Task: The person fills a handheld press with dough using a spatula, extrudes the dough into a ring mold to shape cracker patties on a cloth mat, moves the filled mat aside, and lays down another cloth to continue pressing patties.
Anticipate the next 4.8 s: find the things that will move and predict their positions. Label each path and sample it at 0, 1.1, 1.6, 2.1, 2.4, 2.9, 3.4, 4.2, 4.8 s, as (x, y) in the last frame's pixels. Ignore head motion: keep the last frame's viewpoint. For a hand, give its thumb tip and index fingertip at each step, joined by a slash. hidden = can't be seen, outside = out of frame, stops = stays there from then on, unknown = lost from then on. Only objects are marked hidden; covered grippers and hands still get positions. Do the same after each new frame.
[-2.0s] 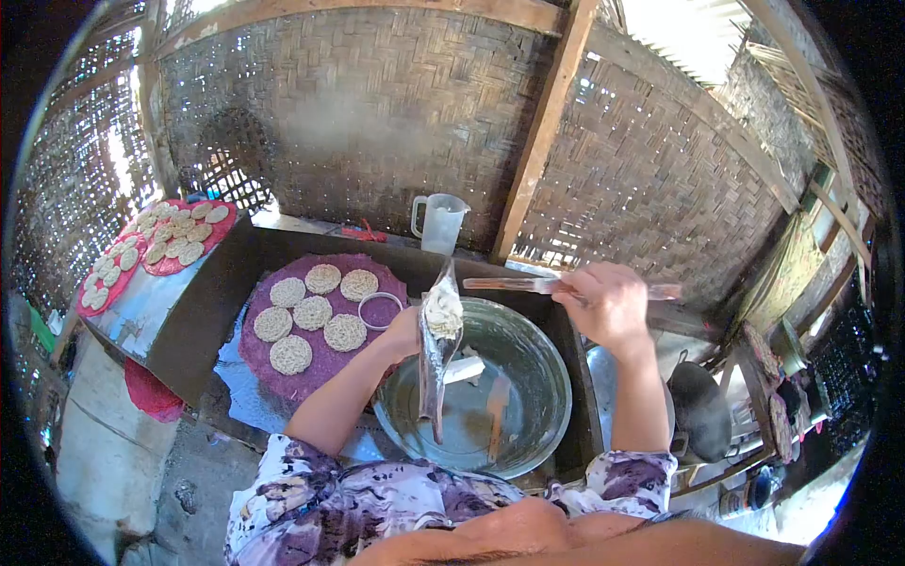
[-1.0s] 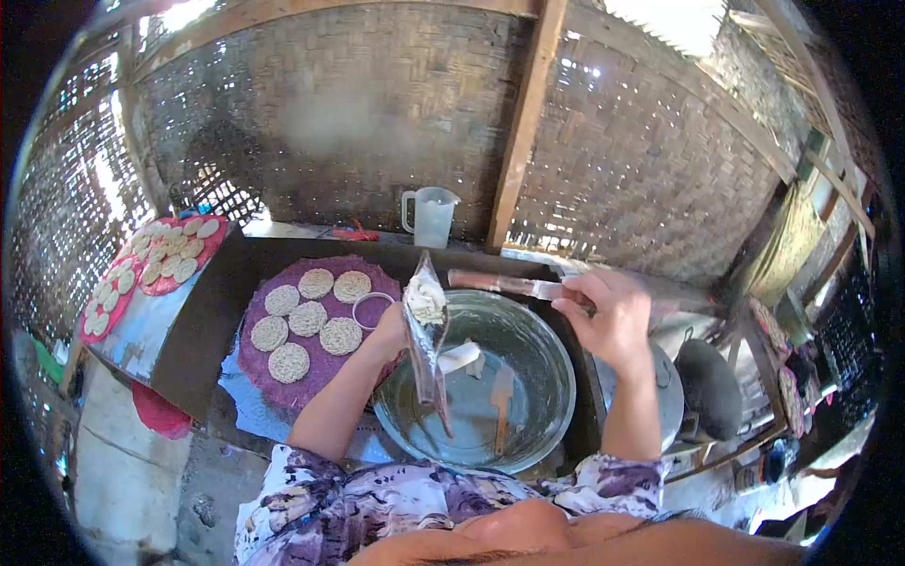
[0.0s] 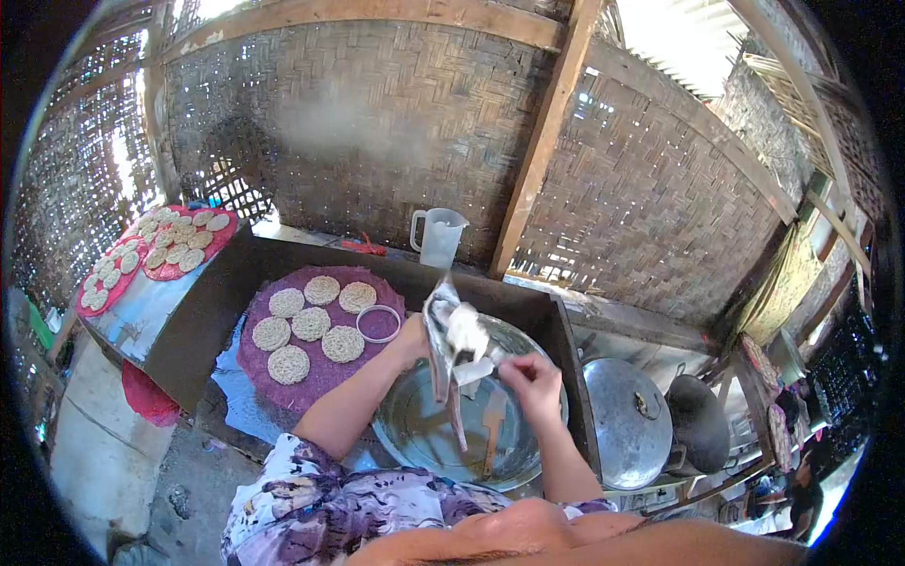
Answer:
wooden press body with metal barrel: (443, 325) (379, 301) (205, 272) (174, 270) (188, 271) (285, 273) (327, 324) (334, 318) (363, 335)
wooden plunger with white piston: (451, 385) (413, 363) (303, 288) (266, 265) (278, 272) (344, 334) (369, 302) (376, 301) (395, 312)
long wooden-handled spatula: (498, 359) (515, 376) (466, 403) (422, 394) (379, 384) stops
round purple cloth mat: (320, 333) (320, 333) (320, 333) (315, 342) (321, 350) (284, 336) stops
left hand: (445, 325)/(452, 319) (376, 274)/(395, 276) (244, 255)/(240, 240) (198, 249)/(197, 238) (218, 252)/(215, 241) (308, 303)/(328, 261) (335, 351)/(338, 319) (328, 338)/(350, 288) (314, 245)/(343, 249)
right hand: (501, 367)/(508, 363) (517, 380)/(525, 385) (469, 393)/(478, 390) (406, 347)/(402, 355) (375, 395)/(373, 401) (405, 318)/(325, 327) (355, 346)/(373, 271) (394, 347)/(373, 357) (425, 321)/(405, 373)

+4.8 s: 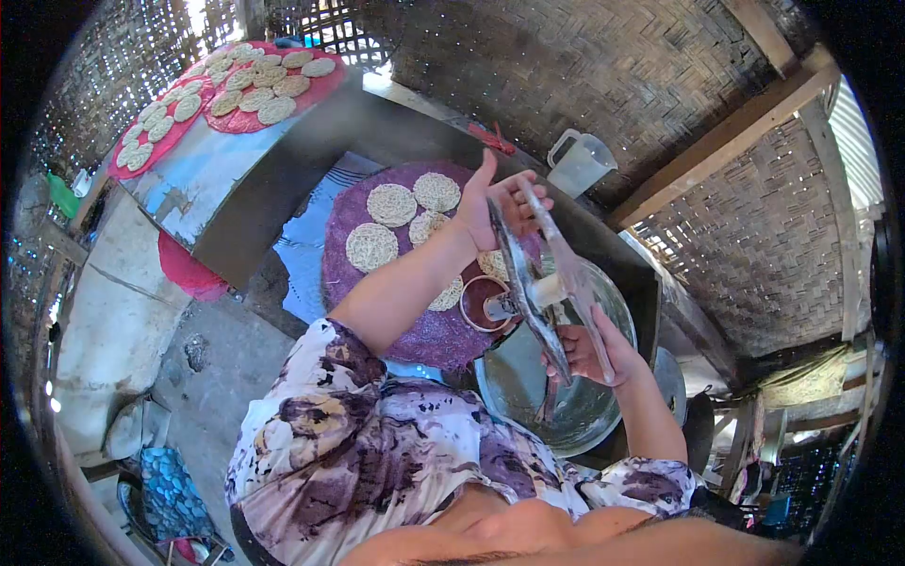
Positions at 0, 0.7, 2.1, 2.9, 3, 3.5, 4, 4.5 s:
wooden press body with metal barrel: (523, 290) (503, 274) (523, 242) (289, 291) (287, 292) (288, 298) (277, 304) (371, 259)
wooden plunger with white piston: (571, 280) (527, 263) (556, 247) (244, 277) (241, 276) (241, 284) (234, 302) (413, 252)
white ring mold: (486, 303) (486, 303) (486, 303) (493, 301) (493, 302) (410, 314) (383, 300) (383, 306)
left hand: (491, 153)/(530, 174) (443, 141)/(475, 167) (527, 285)/(529, 236) (300, 249)/(299, 227) (302, 254)/(301, 231) (286, 264)/(283, 240) (275, 272)/(270, 247) (389, 273)/(374, 223)
right hand: (597, 302)/(544, 337) (551, 290)/(533, 316) (572, 298)/(553, 281) (521, 295)/(526, 296) (521, 296)/(526, 297) (445, 311)/(451, 312) (415, 300)/(424, 300) (438, 293)/(406, 335)

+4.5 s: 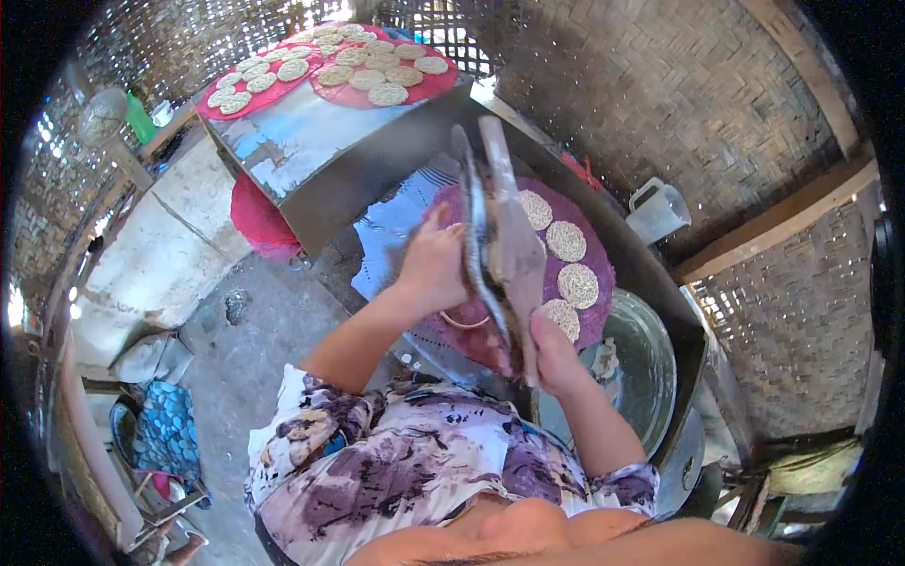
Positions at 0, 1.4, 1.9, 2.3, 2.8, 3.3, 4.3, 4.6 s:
wooden press body with metal barrel: (477, 255) (480, 281) (481, 272) (566, 261) (625, 394) (661, 339) (604, 307) (590, 310)
wooden plunger with white piston: (518, 258) (504, 270) (505, 266) (590, 256) (681, 429) (715, 401) (632, 388) (621, 390)
long wooden-handled spatula: (593, 403) (593, 403) (593, 403) (593, 403) (593, 403) (593, 403) (630, 390) (616, 383)
left hand: (489, 272)/(484, 222) (392, 168)/(433, 177) (379, 141)/(458, 140) (566, 274)/(559, 255) (597, 385)/(609, 371) (682, 353)/(698, 330) (628, 350)/(628, 318) (617, 352)/(623, 318)
right hand: (534, 300)/(491, 333) (539, 295)/(545, 324) (542, 298)/(527, 328) (602, 305)/(602, 288) (667, 425)/(695, 406) (726, 428)/(735, 424) (631, 404)/(635, 403) (613, 396)/(615, 394)

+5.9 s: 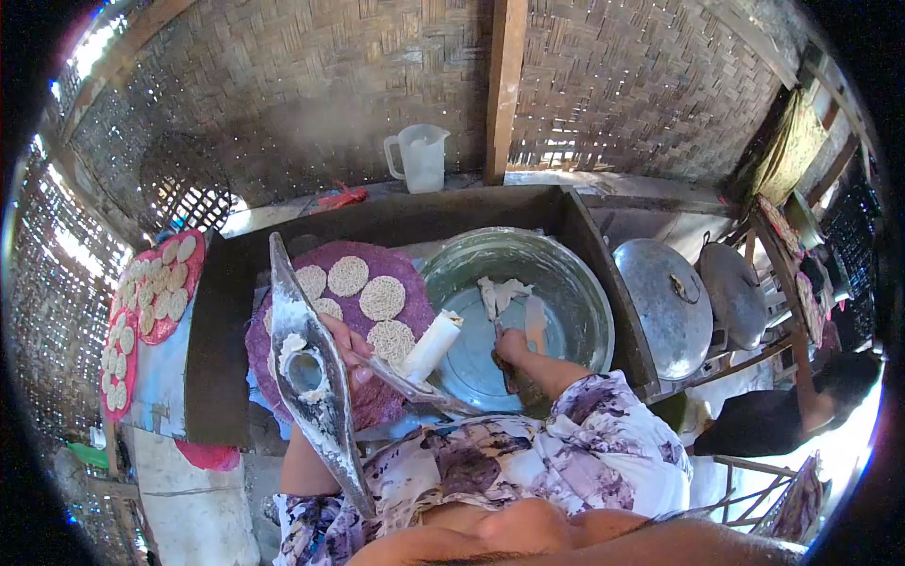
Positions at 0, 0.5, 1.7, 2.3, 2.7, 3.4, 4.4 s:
wooden press body with metal barrel: (307, 371) (314, 352) (472, 301) (457, 284) (461, 290) (439, 257) (416, 248)
wooden plunger with white piston: (410, 385) (404, 373) (457, 365) (451, 354) (451, 361) (454, 335) (444, 328)
long wooden-handled spatula: (499, 337) (515, 314) (546, 254) (562, 244) (537, 247) (520, 289) (519, 283)
left hand: (373, 369)/(345, 352) (330, 340)/(328, 326) (488, 309)/(481, 278) (471, 295)/(471, 269) (477, 302)/(471, 276) (444, 254)/(448, 241) (424, 231)/(429, 218)
right hand: (493, 337)/(502, 344) (515, 324)/(518, 335) (528, 299)/(496, 278) (578, 245)/(582, 233) (523, 276)/(512, 272) (515, 296)/(519, 275) (538, 299)/(538, 283)

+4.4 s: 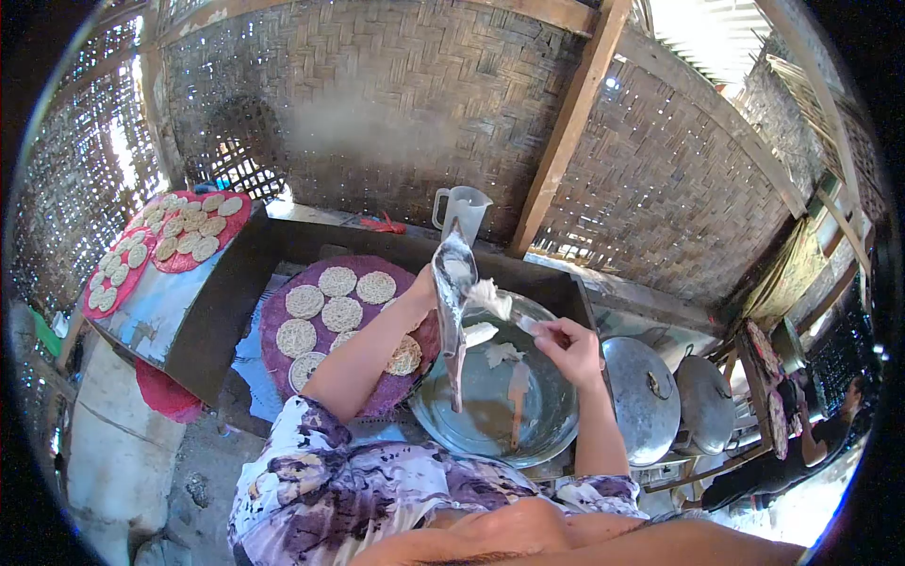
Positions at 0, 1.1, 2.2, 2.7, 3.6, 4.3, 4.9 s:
wooden press body with metal barrel: (452, 279) (372, 250) (280, 250) (290, 350) (296, 324) (294, 347) (280, 362)
wooden plunger with white piston: (454, 351) (443, 318) (375, 345) (384, 302) (314, 299) (310, 309) (288, 334)
long wooden-handled spatula: (529, 325) (507, 358) (453, 393) stops
left hand: (464, 267)/(470, 259) (394, 250)/(403, 240) (313, 292)/(322, 258) (312, 380)/(307, 336) (325, 343)/(317, 306) (214, 288)/(237, 281) (199, 309)/(220, 310)
right hand: (542, 341)/(544, 329) (512, 368)/(512, 359) (443, 326)/(358, 340) (369, 323)/(394, 254) (330, 352)/(323, 289) (356, 319)/(358, 351) (329, 357)/(343, 375)

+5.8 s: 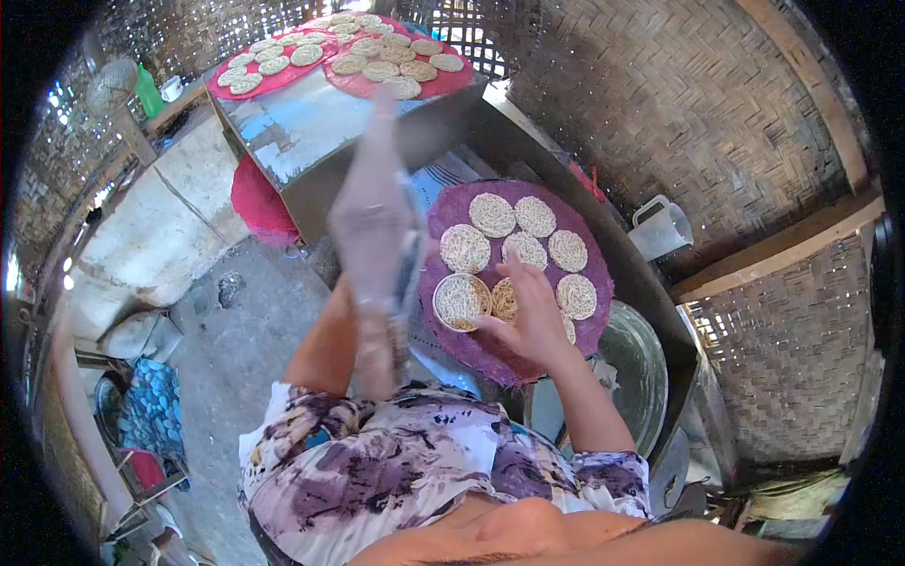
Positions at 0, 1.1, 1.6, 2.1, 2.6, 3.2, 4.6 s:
wooden press body with metal barrel: (409, 255) (332, 273) (332, 273) (326, 285) (353, 298) (348, 297) (365, 304)
wooden plunger with white piston: (371, 226) (287, 259) (285, 265) (278, 273) (307, 284) (304, 288) (322, 293)
white ring mold: (462, 301) (501, 300) (512, 361) (508, 357) (508, 357) (508, 357) (506, 364)
left hand: (412, 248)/(414, 221) (366, 277)/(366, 249) (375, 280)/(374, 252) (374, 284)/(373, 257) (369, 289)/(370, 261) (362, 293)/(363, 264) (373, 295)/(375, 268)
right hand: (478, 327)/(510, 253) (488, 329)/(537, 261) (506, 391)/(545, 331) (509, 394)/(545, 337) (495, 312)/(506, 289) (453, 314)/(463, 280) (531, 359)/(539, 364)

